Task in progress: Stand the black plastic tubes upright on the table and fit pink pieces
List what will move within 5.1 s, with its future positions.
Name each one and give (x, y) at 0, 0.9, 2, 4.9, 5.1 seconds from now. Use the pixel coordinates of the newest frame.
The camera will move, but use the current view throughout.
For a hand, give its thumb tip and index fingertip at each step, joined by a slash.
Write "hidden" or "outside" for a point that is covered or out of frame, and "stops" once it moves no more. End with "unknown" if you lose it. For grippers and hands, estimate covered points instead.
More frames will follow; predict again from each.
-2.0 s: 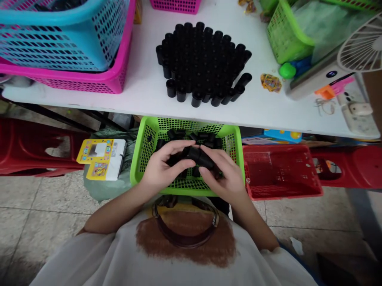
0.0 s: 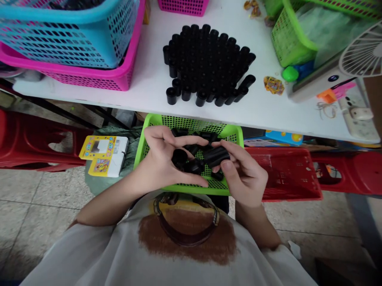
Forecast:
black plastic tube: (216, 156) hidden (250, 106) stops
black plastic tube: (180, 158) (170, 141) (189, 153) (233, 106) (233, 106)
black plastic tube: hidden hidden hidden (207, 168) (213, 160)
left hand: (212, 183)/(189, 127) (178, 148)/(172, 133) (189, 161)/(193, 146) outside outside

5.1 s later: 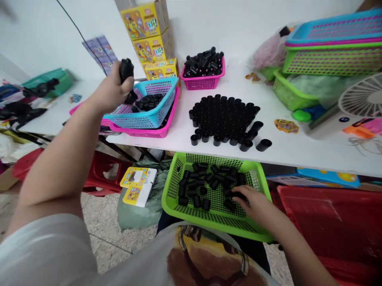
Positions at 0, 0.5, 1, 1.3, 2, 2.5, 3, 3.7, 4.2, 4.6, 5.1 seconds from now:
black plastic tube: (236, 195) (229, 189) (217, 196) (225, 188) (271, 147) stops
black plastic tube: hidden hidden hidden hidden (230, 199) (218, 195) (215, 196) (215, 199) (213, 204) (213, 204) (276, 156)
handful of black plastic pieces: (127, 73) (212, 197) (208, 201) (207, 190) (203, 194) (209, 215) (208, 221) (207, 224) (206, 228) (206, 227) (210, 216)
left hand: (136, 80)/(122, 73) (217, 206)/(217, 196) (212, 209)/(212, 201) (215, 197)/(216, 186) (206, 181)/(207, 174) (225, 214)/(229, 207) (226, 221)/(224, 218) (231, 225)/(228, 223) (230, 220)/(228, 228) (221, 211)/(231, 220) (222, 204)/(226, 202)
right hand: (235, 195)/(230, 192) (235, 190)/(230, 179) (221, 204)/(210, 196) (226, 195)/(218, 183) (229, 204)/(230, 200) (228, 197)/(221, 191) (234, 199)/(214, 193) (231, 203)/(214, 193) (223, 228)/(207, 198) (220, 223)/(204, 196) (297, 155)/(286, 152)

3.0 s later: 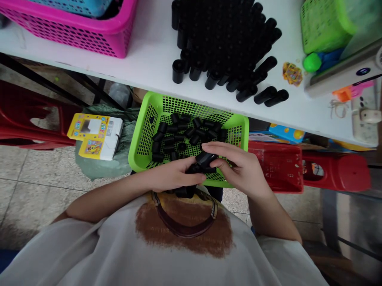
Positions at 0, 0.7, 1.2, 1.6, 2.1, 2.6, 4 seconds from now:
black plastic tube: (207, 160) (206, 163) (200, 168) (200, 167) (289, 108) (290, 99) (290, 99)
handful of black plastic pieces: (187, 180) (187, 184) (186, 188) (185, 187) (191, 176) (183, 164) (177, 167)
left hand: (208, 179)/(204, 175) (215, 186)/(208, 180) (215, 181)/(208, 185) (208, 175)/(211, 177) (209, 166)/(209, 160) (197, 147)/(199, 143) (190, 154)/(181, 146)
right hand: (220, 158)/(200, 152) (215, 161)/(201, 153) (203, 186)/(191, 158) (200, 181)/(186, 155) (302, 110)/(286, 106) (312, 101)/(291, 97) (201, 162)/(199, 152)

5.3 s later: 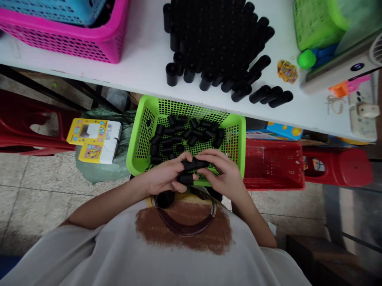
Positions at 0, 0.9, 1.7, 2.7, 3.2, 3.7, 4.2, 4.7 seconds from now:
black plastic tube: (200, 163) (266, 104) stops
black plastic tube: hidden hidden (185, 165) (185, 153) (230, 91) (223, 92) stops
handful of black plastic pieces: (178, 180) (167, 192) (165, 155) (164, 146) (152, 141) (157, 146) (172, 152) (172, 150)
left hand: (196, 166)/(189, 161) (186, 181)/(163, 202) (161, 140)/(153, 146) (159, 133)/(162, 137) (158, 138)/(153, 133) (155, 138)/(158, 133) (170, 150)/(179, 131) (168, 153)/(173, 125)
right hand: (200, 166)/(195, 158) (254, 116)/(271, 102) (181, 172)/(176, 160) (185, 156)/(179, 139) (207, 115)/(210, 97) (187, 157)/(184, 148) (183, 164)/(183, 149) (180, 165)/(182, 152)

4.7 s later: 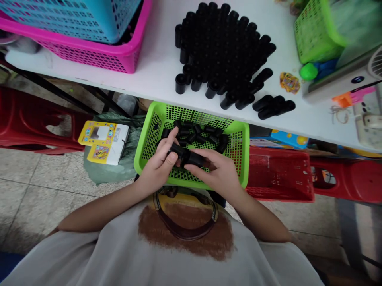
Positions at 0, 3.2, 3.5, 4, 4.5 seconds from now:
black plastic tube: (195, 160) (168, 84) stops
black plastic tube: hidden hidden hidden (222, 145) (232, 157)
handful of black plastic pieces: hidden hidden outside (178, 71) (201, 142)
left hand: (175, 154)/(180, 129) outside outside (175, 29)/(187, 63) (206, 140)/(202, 146)
right hand: (185, 166)/(187, 154) (210, 157)/(202, 151) (215, 155)/(204, 150) (213, 151)/(216, 140) (214, 163)/(221, 146)

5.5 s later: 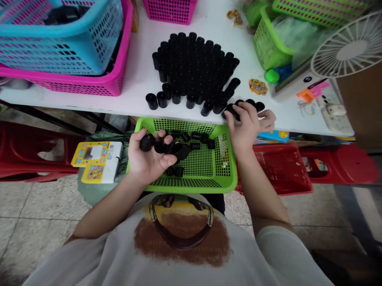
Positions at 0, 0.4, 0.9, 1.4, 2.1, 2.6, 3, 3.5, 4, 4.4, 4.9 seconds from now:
black plastic tube: hidden hidden (181, 150) (181, 155) (181, 158) (187, 157) (186, 159) (187, 152) (201, 106) (185, 110) (185, 110)
handful of black plastic pieces: (161, 146) (152, 145) (156, 145) (158, 147) (159, 149) (162, 152) (168, 154) (168, 157) (149, 155) (147, 162) (156, 163)
left hand: (150, 124)/(158, 136) (140, 124)/(148, 139) (144, 127)/(152, 139) (142, 132)/(149, 141) (143, 134)/(150, 143) (151, 134)/(157, 147) (166, 142)/(167, 147) (169, 145)/(169, 150) (140, 133)/(151, 150) (131, 142)/(152, 157) (151, 146)/(160, 155)
right hand: (225, 114)/(226, 106) (196, 147)/(193, 145) (184, 161)/(183, 144) (181, 165)/(177, 146) (182, 166)/(177, 148) (189, 166)/(186, 152) (187, 167)/(182, 155) (189, 159)/(185, 148) (185, 120)/(187, 104) (183, 162)/(177, 152) (184, 160)/(193, 148)

